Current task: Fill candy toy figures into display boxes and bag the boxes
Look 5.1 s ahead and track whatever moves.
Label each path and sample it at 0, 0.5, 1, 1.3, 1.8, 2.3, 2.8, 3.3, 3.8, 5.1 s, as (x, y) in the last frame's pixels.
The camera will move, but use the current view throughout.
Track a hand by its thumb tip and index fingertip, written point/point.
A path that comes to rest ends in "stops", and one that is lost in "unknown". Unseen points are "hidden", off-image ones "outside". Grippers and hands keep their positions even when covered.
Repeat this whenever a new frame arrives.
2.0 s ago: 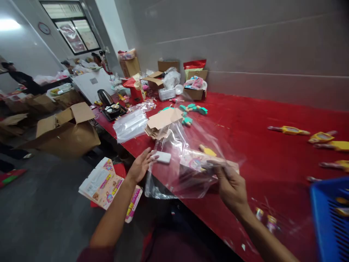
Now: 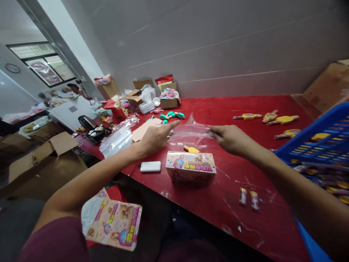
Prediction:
clear plastic bag: (191, 135) (203, 81) (189, 146) (191, 151) (191, 149) (196, 155) (197, 160) (196, 168) (190, 170) (189, 164)
filled pink printed candy box: (191, 167) (191, 167) (191, 167) (191, 167) (191, 167) (191, 167) (191, 163) (192, 164) (189, 166) (197, 176)
left hand: (170, 137)/(176, 132) (159, 115)/(163, 106) (170, 153)/(174, 150) (166, 162)/(168, 159) (167, 178)/(171, 178) (170, 181)/(172, 182) (161, 161)/(169, 159) (166, 165)/(172, 163) (165, 162)/(177, 165) (159, 146)/(157, 148)

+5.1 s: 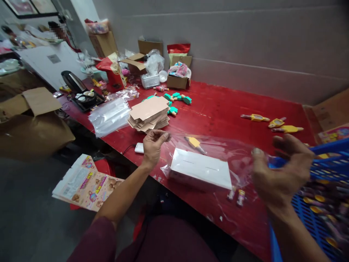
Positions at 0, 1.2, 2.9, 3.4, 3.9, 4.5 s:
clear plastic bag: (204, 162) (195, 170) (210, 160) (206, 165) (211, 173) (211, 177)
left hand: (169, 132)/(165, 133) (168, 139)/(167, 139) (168, 137)/(164, 134) (165, 138)/(164, 134) (155, 149)/(165, 157) (172, 180)/(163, 171)
right hand: (257, 148)/(277, 133) (171, 139)/(167, 140) (295, 166)/(288, 162) (266, 158)/(260, 154) (266, 182)/(260, 179) (255, 192)/(253, 196)

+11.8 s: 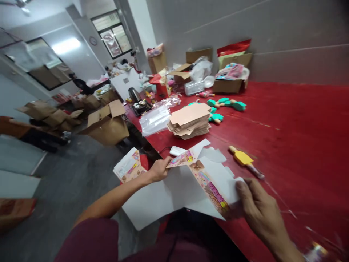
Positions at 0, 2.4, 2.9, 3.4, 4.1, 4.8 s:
printed folding display box with white inside: (183, 186) (169, 224) (185, 226) (197, 197) (227, 204) (232, 117)
left hand: (169, 168)/(173, 164) (185, 221)/(185, 206) (182, 203)/(187, 196) (166, 164)/(166, 160) (204, 209)/(200, 196) (217, 176)/(223, 177)

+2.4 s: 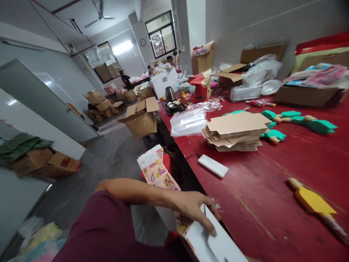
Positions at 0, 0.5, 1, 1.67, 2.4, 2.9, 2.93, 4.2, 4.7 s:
printed folding display box with white inside: (207, 237) (222, 248) (242, 223) (317, 261) (320, 141) (340, 151) (348, 151) outside outside
brown cardboard insert: (237, 122) (237, 122) (237, 122) (237, 122) (237, 122) (237, 122) (237, 122) (218, 187) (252, 215)
left hand: (218, 240)/(217, 224) (215, 219)/(222, 215) (209, 173)/(208, 169) (251, 241)/(243, 223) (261, 207)/(270, 212) (260, 205)/(266, 201) (256, 198)/(261, 193) (188, 192)/(198, 190) (223, 189)/(215, 181)

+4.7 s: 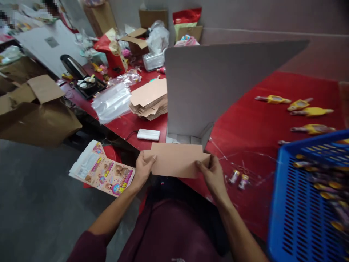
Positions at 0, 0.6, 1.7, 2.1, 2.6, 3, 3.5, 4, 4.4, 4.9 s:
brown cardboard insert: (177, 160) (191, 173) (196, 170) (192, 173) (190, 138) (188, 140) (189, 143) (191, 142) (191, 141) (197, 137)
left hand: (157, 154)/(151, 151) (186, 173)/(182, 154) (192, 177)/(184, 172) (171, 169)/(166, 154) (171, 142)/(166, 128) (169, 138)/(170, 130) (188, 140)/(188, 136) (187, 153)/(187, 140) (185, 149)/(187, 138) (190, 144)/(192, 133)
right hand: (195, 159)/(201, 153) (199, 168)/(197, 163) (205, 175)/(215, 159) (210, 184)/(208, 172) (211, 149)/(210, 137) (205, 143)/(202, 135) (204, 143)/(202, 139) (193, 151)/(192, 147) (196, 159)/(197, 151) (201, 163)/(199, 158)

